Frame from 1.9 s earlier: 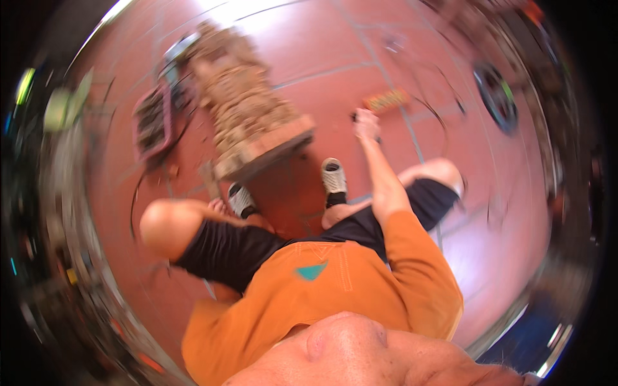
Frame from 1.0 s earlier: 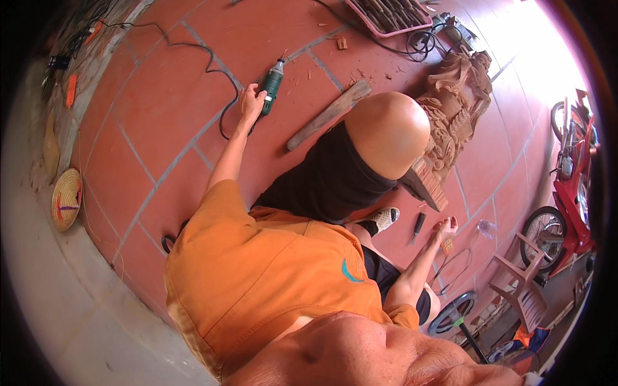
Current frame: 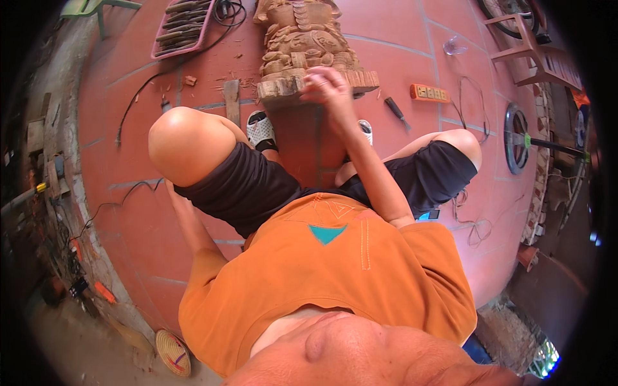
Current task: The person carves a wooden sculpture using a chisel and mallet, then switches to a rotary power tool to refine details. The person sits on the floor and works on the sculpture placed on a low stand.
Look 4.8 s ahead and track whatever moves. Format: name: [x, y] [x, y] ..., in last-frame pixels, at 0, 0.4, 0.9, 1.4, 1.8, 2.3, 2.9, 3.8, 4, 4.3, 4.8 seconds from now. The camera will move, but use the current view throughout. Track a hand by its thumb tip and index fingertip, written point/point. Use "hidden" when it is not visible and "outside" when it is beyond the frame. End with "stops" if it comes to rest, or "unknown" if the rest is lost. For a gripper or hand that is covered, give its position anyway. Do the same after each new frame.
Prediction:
green rotary power tool: [166, 106] [177, 81] [230, 104] [201, 110] [199, 115] [200, 111] stops
left hand: [192, 146]/[178, 138] [173, 109]/[177, 72] [218, 133]/[232, 85] [185, 142]/[193, 106] [181, 144]/[190, 110] [179, 137]/[192, 104] stops
right hand: [313, 77]/[308, 73] [210, 104]/[204, 91] [241, 90]/[223, 92] [212, 97]/[202, 101] stops

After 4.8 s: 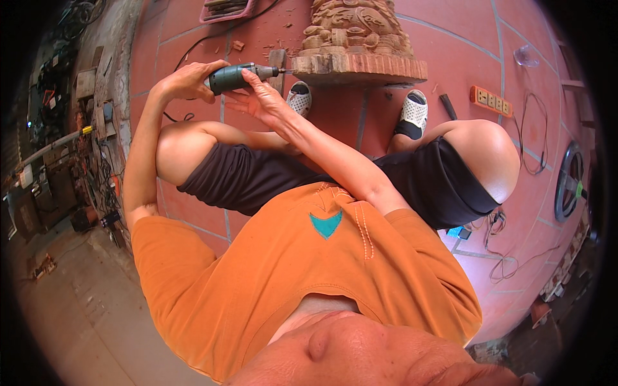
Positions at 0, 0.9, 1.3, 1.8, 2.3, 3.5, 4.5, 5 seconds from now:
green rotary power tool: [233, 77] [232, 72] [234, 69] [236, 73] [237, 66] [256, 60] [250, 65] [234, 77]
left hand: [208, 100]/[228, 69] [210, 95]/[226, 64] [211, 94]/[227, 63] [214, 98]/[228, 63] [188, 67]/[201, 53] [210, 87]/[221, 59] [222, 108]/[228, 58] [214, 108]/[235, 64]
right hand: [244, 71]/[237, 71] [243, 64]/[235, 65] [244, 62]/[236, 64] [249, 63]/[237, 66] [267, 45]/[250, 54] [290, 36]/[283, 41] [268, 44]/[268, 47] [246, 66]/[242, 70]

